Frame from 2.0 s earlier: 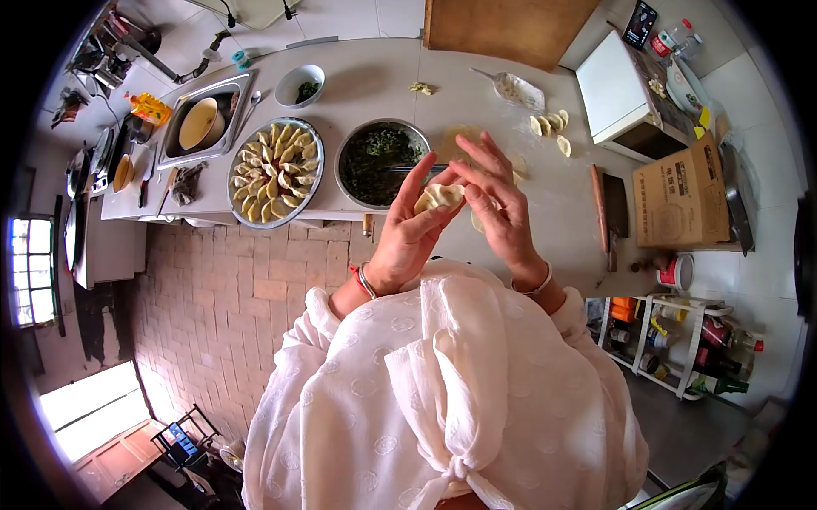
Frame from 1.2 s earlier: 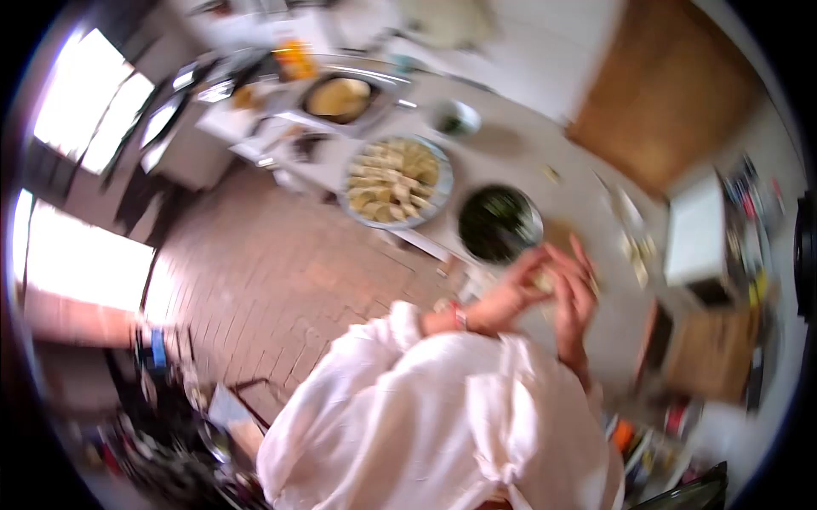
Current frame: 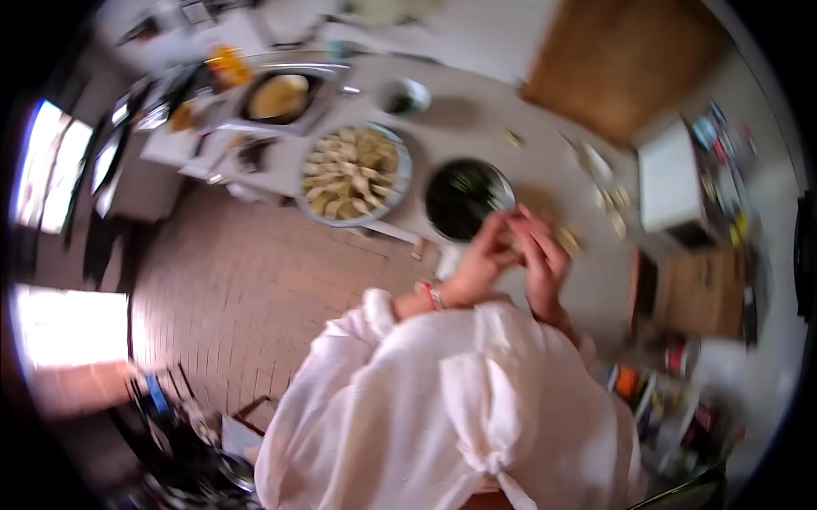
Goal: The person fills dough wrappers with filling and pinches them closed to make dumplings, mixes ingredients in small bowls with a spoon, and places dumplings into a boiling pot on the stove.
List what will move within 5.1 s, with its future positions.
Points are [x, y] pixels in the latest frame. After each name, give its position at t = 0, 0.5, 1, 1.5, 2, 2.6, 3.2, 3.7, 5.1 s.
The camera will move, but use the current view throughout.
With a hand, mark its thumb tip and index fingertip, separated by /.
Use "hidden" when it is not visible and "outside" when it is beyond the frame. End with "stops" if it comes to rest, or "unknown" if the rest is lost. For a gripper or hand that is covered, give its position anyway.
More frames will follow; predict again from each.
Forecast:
pleated dumpling: [513, 237] [546, 253] [572, 266] [591, 277] [591, 273] [592, 258] [610, 224] stops
dough wrapper / dumpling: [537, 272] [537, 272] [537, 272] [537, 272] [537, 272] [537, 272] [537, 272] [537, 272] [469, 239]
left hand: [523, 254]/[520, 211] [529, 254]/[537, 217] [580, 277]/[587, 246] [605, 296]/[605, 277] [602, 277]/[593, 256] [602, 261]/[595, 253] [562, 262]/[561, 258] [536, 270]/[537, 266] [457, 211]/[485, 222]
right hand: [526, 234]/[517, 226] [535, 237]/[530, 231] [578, 253]/[575, 249] [604, 272]/[600, 273] [604, 271]/[607, 267] [607, 259]/[610, 258] [615, 225]/[617, 224] [614, 252]/[612, 252] [486, 235]/[488, 221]

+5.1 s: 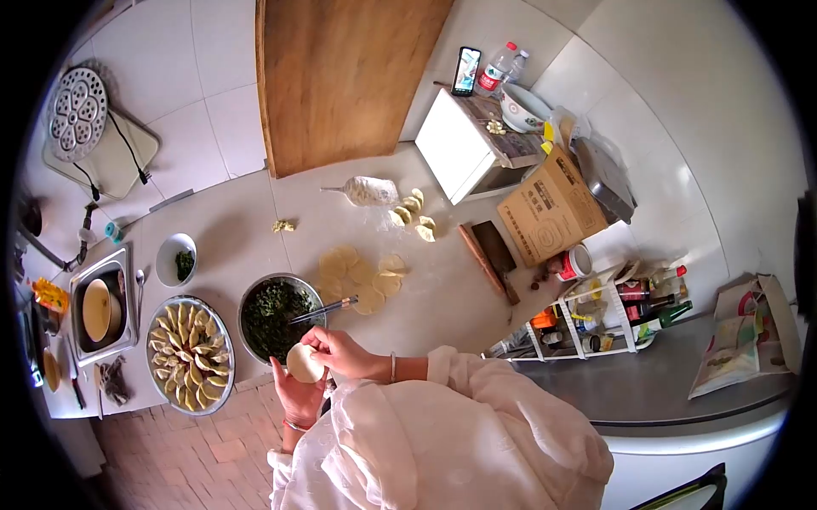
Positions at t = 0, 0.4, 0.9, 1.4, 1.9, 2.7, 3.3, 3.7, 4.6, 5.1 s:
dough wrapper / dumpling: [304, 362] [286, 376] [296, 384] [280, 384] [277, 378] [277, 372] [258, 370] [271, 330] [264, 325] [266, 325]
pair of dark chopsticks: [323, 309] [323, 309] [306, 310] [288, 311] [324, 309] [315, 325] [322, 308] [319, 309] [327, 312] [320, 309]
left hand: [274, 356]/[302, 345] [279, 375]/[283, 360] [285, 392]/[290, 379] [278, 381]/[277, 371] [275, 374]/[278, 366] [260, 371]/[269, 358] [237, 370]/[249, 354] [247, 331]/[261, 318] [235, 329]/[255, 306] [237, 327]/[256, 306]
right hand: [310, 357]/[303, 344] [343, 326]/[345, 316] [290, 309]/[293, 307] [278, 313]/[274, 316] [316, 307]/[310, 306] [308, 317]/[301, 321] [316, 301]/[307, 304] [320, 304]/[312, 301] [328, 304]/[318, 305] [319, 304]/[310, 306]

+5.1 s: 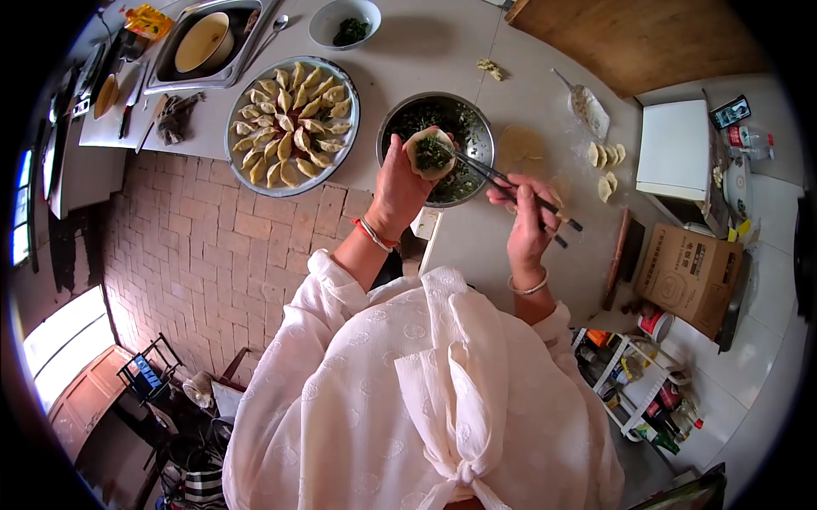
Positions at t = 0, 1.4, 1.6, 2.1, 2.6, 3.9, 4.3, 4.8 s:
dough wrapper / dumpling: [430, 153] [405, 161] [370, 171] [363, 188] [390, 164] [404, 161] [464, 196] [515, 254]
pair of dark chopsticks: [511, 187] [525, 178] [513, 178] [472, 175] [503, 184] [486, 180] [491, 164] [491, 164]
left hand: [396, 133]/[437, 127] [369, 143]/[414, 137] [336, 157]/[377, 146] [329, 174]/[369, 164] [355, 148]/[395, 140] [356, 141]/[415, 133] [418, 165]/[480, 166] [526, 280]/[535, 238]
right hand: [527, 187]/[512, 179] [546, 172]/[529, 165] [518, 168]/[508, 166] [479, 163]/[469, 163] [511, 177]/[498, 171] [491, 168]/[490, 174] [497, 237]/[507, 219] [524, 267]/[530, 262]

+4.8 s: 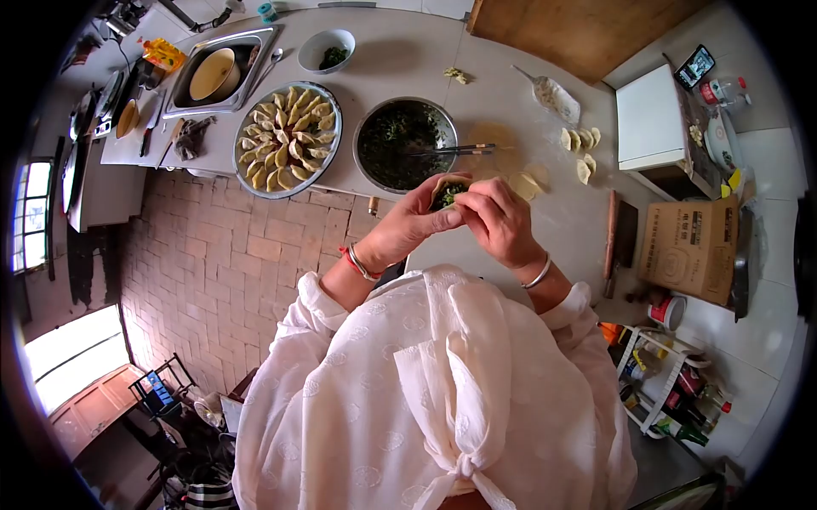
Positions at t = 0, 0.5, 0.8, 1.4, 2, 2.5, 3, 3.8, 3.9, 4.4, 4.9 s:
dough wrapper / dumpling: [449, 194] [455, 202] [450, 188] [488, 183] [510, 196] [515, 191] [529, 208] hidden hidden hidden [498, 184]
left hand: [459, 212]/[471, 182] [455, 200]/[469, 187] [435, 177]/[460, 175] [470, 169]/[492, 168] [483, 180]/[515, 173] [504, 190]/[526, 159] [525, 199]/[539, 183] [523, 211]/[546, 209] [524, 214]/[545, 210] [494, 208]/[514, 213] [473, 169]/[512, 155]
right hand: [463, 209]/[462, 198] [463, 194]/[469, 191] [485, 171]/[488, 172] [501, 194]/[509, 188] [533, 202]/[532, 205] [536, 192]/[531, 192] [543, 204]/[541, 202] [544, 213]/[546, 196] [528, 219]/[519, 203] [506, 216]/[493, 210] [572, 179]/[550, 157]

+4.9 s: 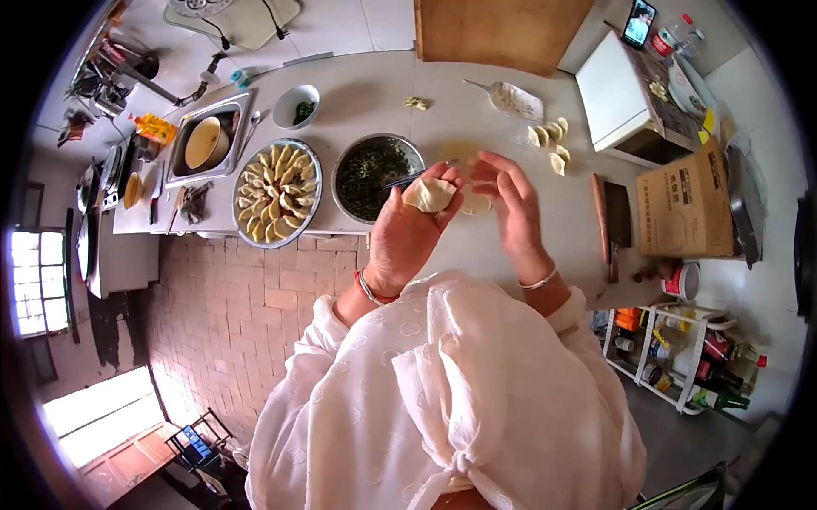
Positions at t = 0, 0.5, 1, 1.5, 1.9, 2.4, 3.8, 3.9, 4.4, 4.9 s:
dough wrapper / dumpling: [430, 194] [422, 210] [418, 214] [431, 212] [439, 217] [452, 226] [466, 220] [467, 223] [471, 226] [464, 228]
left hand: [399, 186]/[441, 164] [426, 220]/[429, 171] [439, 227]/[405, 170] [451, 231]/[415, 174] [455, 225]/[416, 167] [472, 235]/[444, 175] [479, 235]/[462, 179] [479, 239]/[465, 183] [480, 238]/[466, 188] [471, 249]/[469, 203]
right hand: [502, 170]/[482, 156] [449, 200]/[451, 201] [447, 222]/[450, 178] [456, 197]/[440, 192] [464, 213]/[463, 170] [466, 214]/[462, 210] [478, 217]/[480, 208] [480, 219]/[483, 216] [482, 215]/[486, 220] [472, 214]/[470, 216]

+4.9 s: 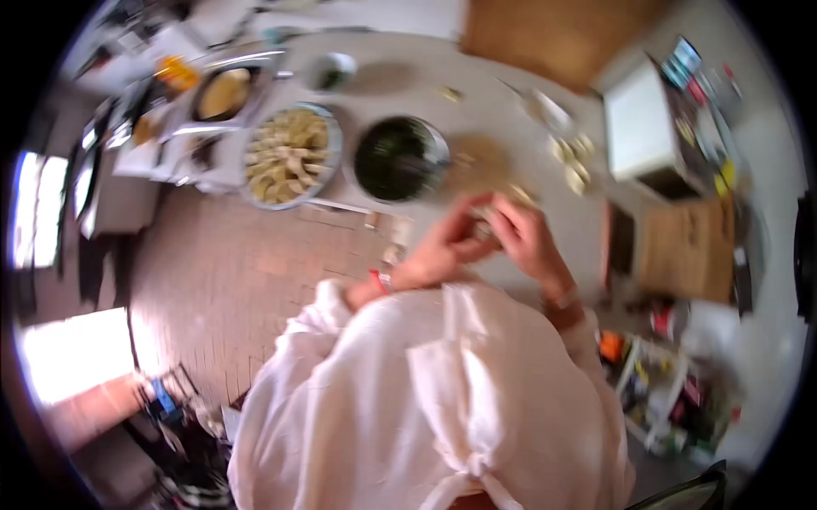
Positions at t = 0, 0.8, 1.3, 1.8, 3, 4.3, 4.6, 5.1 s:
dough wrapper / dumpling: [483, 222] [472, 203] [492, 218] [529, 236] [361, 279] [108, 253] [95, 246] [87, 222]
left hand: [487, 245]/[492, 198] [474, 214]/[469, 181] [491, 223]/[492, 202] [529, 235]/[525, 229] [364, 280]/[365, 272] [105, 253]/[108, 250] [94, 246]/[95, 244] [86, 222]/[88, 221]
right hand: [494, 210]/[492, 211] [492, 203]/[498, 222] [504, 234]/[500, 240] [531, 256]/[530, 265] [390, 274]/[400, 287] [112, 195]/[115, 198] [95, 158]/[97, 160] [112, 102]/[116, 99]

